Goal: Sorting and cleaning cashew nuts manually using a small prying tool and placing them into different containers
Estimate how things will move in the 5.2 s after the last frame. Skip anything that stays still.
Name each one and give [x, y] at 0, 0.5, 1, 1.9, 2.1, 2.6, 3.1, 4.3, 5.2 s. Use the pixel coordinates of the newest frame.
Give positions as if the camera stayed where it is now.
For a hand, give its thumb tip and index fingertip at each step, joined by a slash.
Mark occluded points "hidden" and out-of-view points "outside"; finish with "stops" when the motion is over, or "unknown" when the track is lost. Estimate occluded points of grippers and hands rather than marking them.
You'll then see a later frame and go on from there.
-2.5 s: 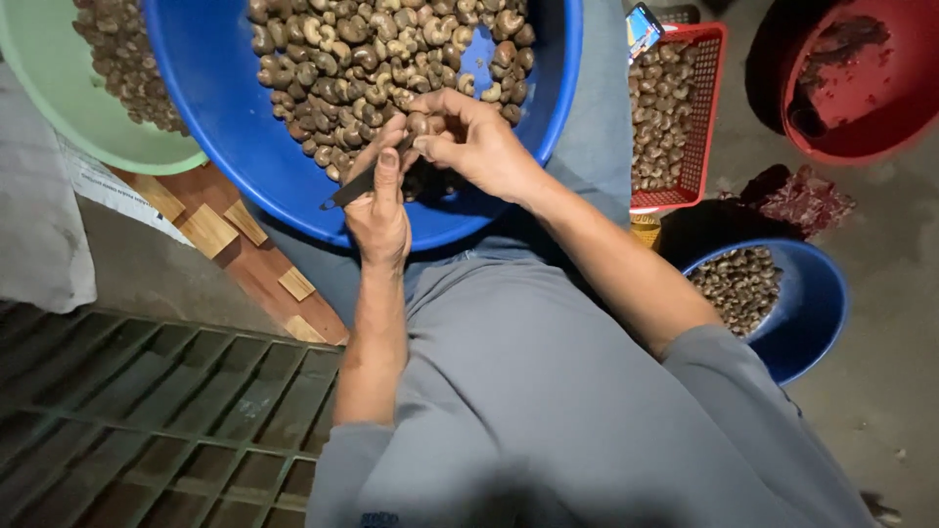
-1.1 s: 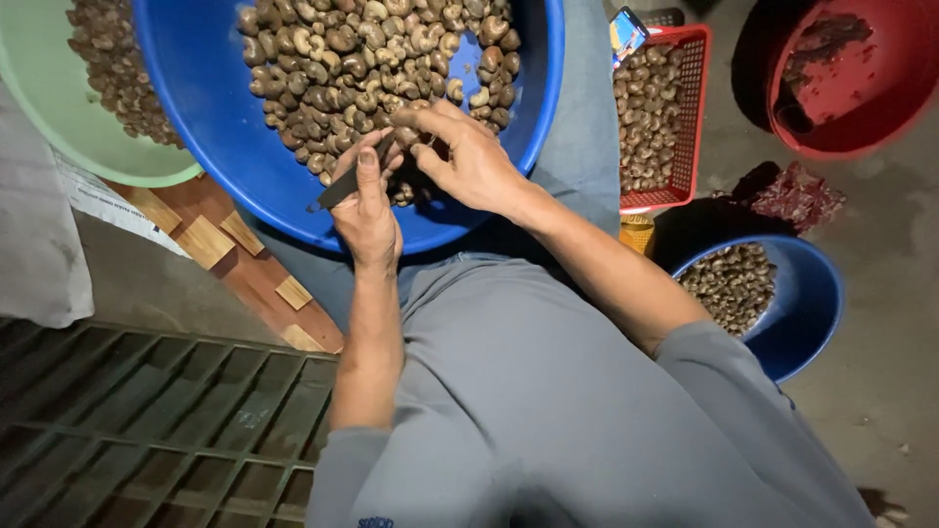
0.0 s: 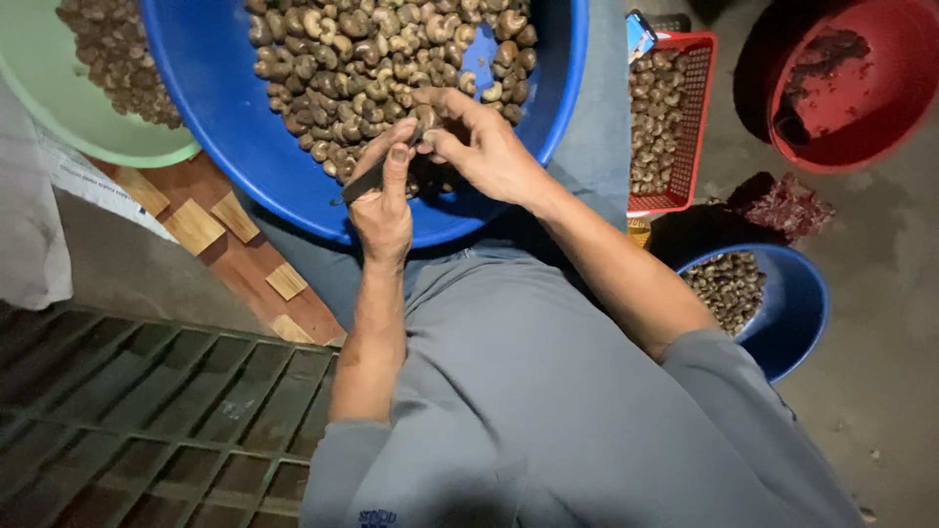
brown cashew nut: [424, 117] [422, 126] [463, 109] hidden hidden hidden hidden hidden hidden
right hand: [433, 138]/[415, 96] [435, 146]/[413, 104] [468, 136]/[463, 77] [574, 75]/[570, 41] [488, 81]/[475, 57] [505, 83]/[489, 59] [433, 133]/[431, 112] [427, 158]/[418, 125] [421, 150]/[409, 126]

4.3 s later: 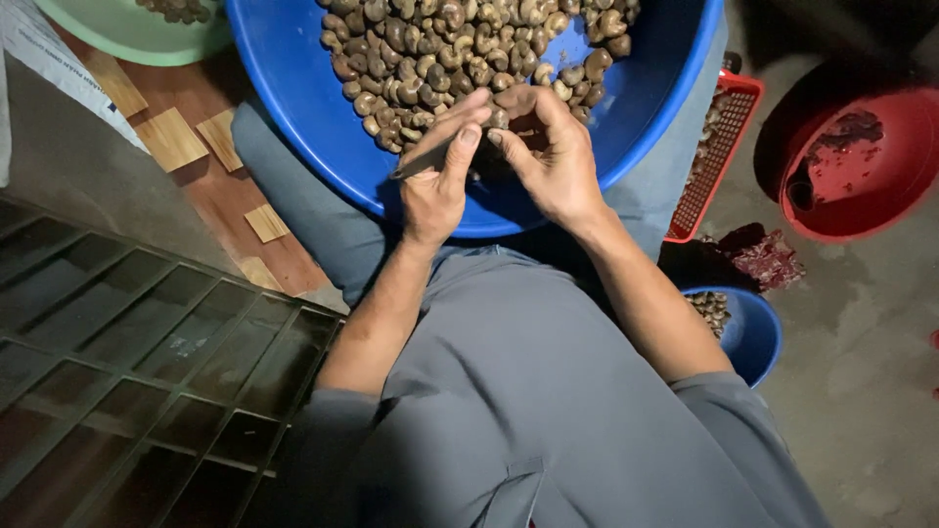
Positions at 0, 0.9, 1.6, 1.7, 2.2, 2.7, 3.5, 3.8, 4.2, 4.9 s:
small dark metal prying knife: [430, 157] [423, 155] [427, 162] [426, 164] [434, 156] [428, 161] [425, 155] [429, 156] [429, 143] [441, 140]
right hand: [500, 138]/[505, 101] [502, 129]/[493, 99] [522, 112]/[499, 104] [522, 111]/[497, 103] [527, 107]/[505, 101] [528, 105]/[503, 103] [499, 135]/[507, 86] [505, 136]/[516, 69] [653, 125]/[665, 110] [698, 305]/[718, 297]

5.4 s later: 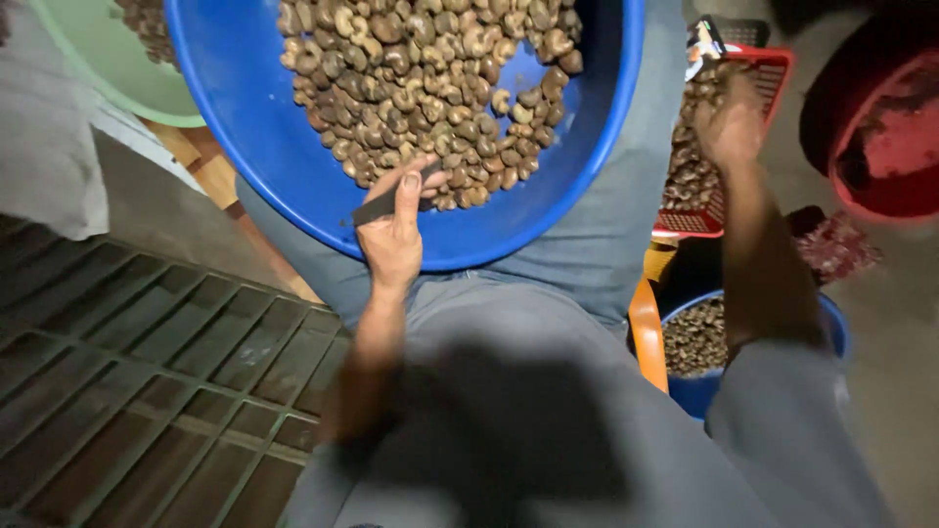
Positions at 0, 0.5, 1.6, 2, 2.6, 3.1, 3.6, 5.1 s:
right hand: [707, 103]/[722, 71] [682, 82]/[732, 14] [697, 58]/[722, 29] [712, 63]/[730, 10] [692, 44]/[674, 24] [535, 59]/[534, 21] [507, 16]/outside [443, 180]/[448, 151]

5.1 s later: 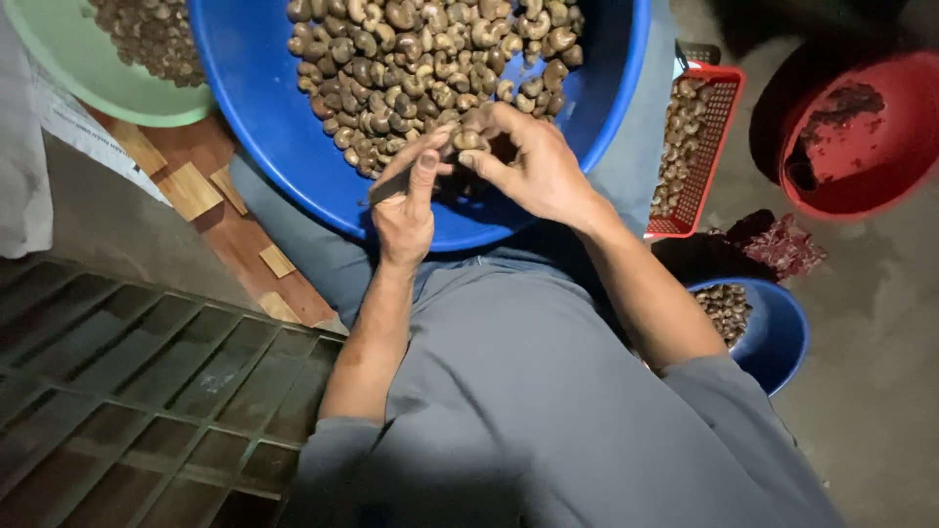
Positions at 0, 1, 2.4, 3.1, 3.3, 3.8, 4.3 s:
left hand: [429, 155]/[445, 140] [433, 157]/[450, 140] [432, 160]/[442, 140] [445, 164]/[455, 143] [456, 167]/[465, 147] [454, 168]/[462, 149] [440, 166]/[448, 143]

